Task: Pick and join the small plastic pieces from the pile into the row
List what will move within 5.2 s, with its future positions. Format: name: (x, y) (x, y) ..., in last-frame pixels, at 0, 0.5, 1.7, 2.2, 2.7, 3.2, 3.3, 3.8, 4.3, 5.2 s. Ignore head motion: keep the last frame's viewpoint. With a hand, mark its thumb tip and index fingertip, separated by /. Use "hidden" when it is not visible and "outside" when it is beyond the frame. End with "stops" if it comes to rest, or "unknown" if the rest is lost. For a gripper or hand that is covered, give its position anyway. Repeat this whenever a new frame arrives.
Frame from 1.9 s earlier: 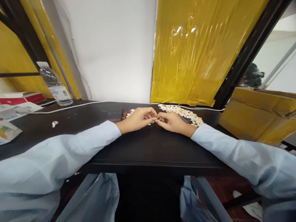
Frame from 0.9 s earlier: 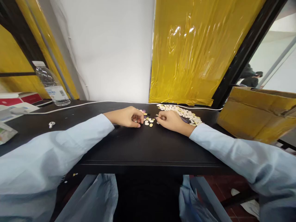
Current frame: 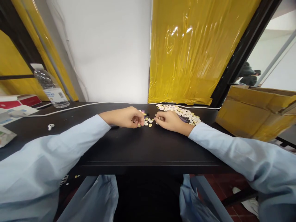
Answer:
small yellow button: (139, 125) (152, 120) hidden hidden hidden hidden hidden hidden hidden hidden
small white button: hidden hidden (145, 115) (151, 120) (151, 121) (152, 121) (152, 121) (151, 121) hidden hidden
left hand: (138, 126)/(144, 127) (152, 121)/(153, 119) (144, 117)/(142, 119) (152, 122)/(151, 123) (152, 123)/(150, 124) (153, 121)/(150, 124) (153, 121)/(150, 124) (151, 122)/(150, 125) (144, 119)/(147, 119) (137, 120)/(137, 122)

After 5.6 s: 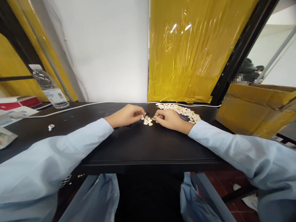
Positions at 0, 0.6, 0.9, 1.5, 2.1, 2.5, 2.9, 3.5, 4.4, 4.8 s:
small white button: (142, 117) (151, 118) hidden hidden hidden hidden hidden hidden hidden hidden
left hand: (143, 117)/(145, 117) (152, 118)/(155, 115) (148, 117)/(152, 116) (139, 116)/(140, 116) (135, 116)/(139, 120) (135, 115)/(142, 117) (142, 113)/(146, 114) (154, 116)/(156, 116) (146, 117)/(148, 118) (132, 114)/(138, 113)
right hand: (156, 118)/(158, 120) (154, 119)/(155, 120) (156, 119)/(156, 119) (158, 116)/(159, 116) (158, 116)/(157, 115) (156, 117)/(155, 115) (156, 118)/(154, 115) (156, 118)/(160, 119) (159, 118)/(164, 120) (159, 118)/(164, 121)

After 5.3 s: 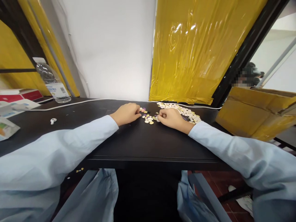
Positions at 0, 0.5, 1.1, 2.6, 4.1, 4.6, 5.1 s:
small cream button: hidden hidden hidden hidden (147, 111) (156, 111) (155, 113)
left hand: (138, 114)/(137, 114) (134, 111)/(139, 113) (153, 114)/(156, 113) (138, 115)/(143, 111) (146, 111)/(147, 111) (158, 112)/(156, 113) (153, 114)/(152, 116)
right hand: (159, 116)/(164, 120) (159, 116)/(165, 119) (156, 117)/(156, 118) (161, 117)/(164, 119) (158, 113)/(160, 116) (158, 114)/(158, 113) (157, 115)/(156, 114)

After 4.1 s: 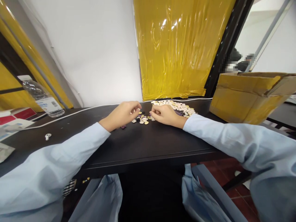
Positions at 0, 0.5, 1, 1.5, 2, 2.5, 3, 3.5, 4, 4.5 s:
small cream button: (140, 113) (149, 111) (148, 113) (147, 115) hidden hidden hidden hidden hidden hidden
small pinkish white button: hidden hidden hidden hidden hidden hidden hidden (140, 114) (147, 116) hidden
left hand: (139, 113)/(141, 113) (150, 112)/(150, 113) (146, 114)/(146, 117) (147, 114)/(145, 118) (142, 115)/(143, 117) (140, 114)/(144, 117) (133, 121)/(134, 123) (139, 114)/(139, 114) (149, 117)/(147, 118) (139, 115)/(139, 114)

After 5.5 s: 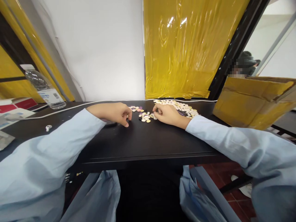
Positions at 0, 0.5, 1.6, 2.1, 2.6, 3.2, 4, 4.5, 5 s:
small yellow button: hidden hidden hidden hidden hidden (142, 111) (150, 115) hidden hidden
left hand: (127, 125)/(129, 121) (129, 120)/(134, 122) (148, 116)/(149, 116) (140, 112)/(142, 111) (130, 115)/(134, 117) (142, 110)/(144, 109) (150, 116)/(151, 112) (145, 114)/(146, 114) (134, 114)/(139, 113)
right hand: (156, 114)/(154, 112) (156, 114)/(153, 113) (155, 116)/(155, 117) (156, 115)/(161, 117) (156, 114)/(160, 117) (154, 115)/(153, 114) (153, 117)/(156, 119) (156, 115)/(157, 116) (157, 115)/(161, 117)

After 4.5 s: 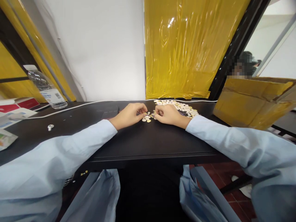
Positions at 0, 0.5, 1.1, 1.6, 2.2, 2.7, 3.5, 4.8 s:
left hand: (145, 114)/(147, 114) (134, 114)/(139, 113) (130, 113)/(136, 115) (133, 112)/(139, 113) (152, 115)/(152, 112) (149, 114)/(149, 115) (151, 113)/(160, 104) (149, 114)/(148, 116)
right hand: (157, 115)/(157, 116) (157, 115)/(161, 117) (156, 114)/(160, 117) (156, 113)/(158, 116) (152, 115)/(153, 115) (152, 115)/(152, 115) (151, 115)/(151, 118) (155, 116)/(157, 119)

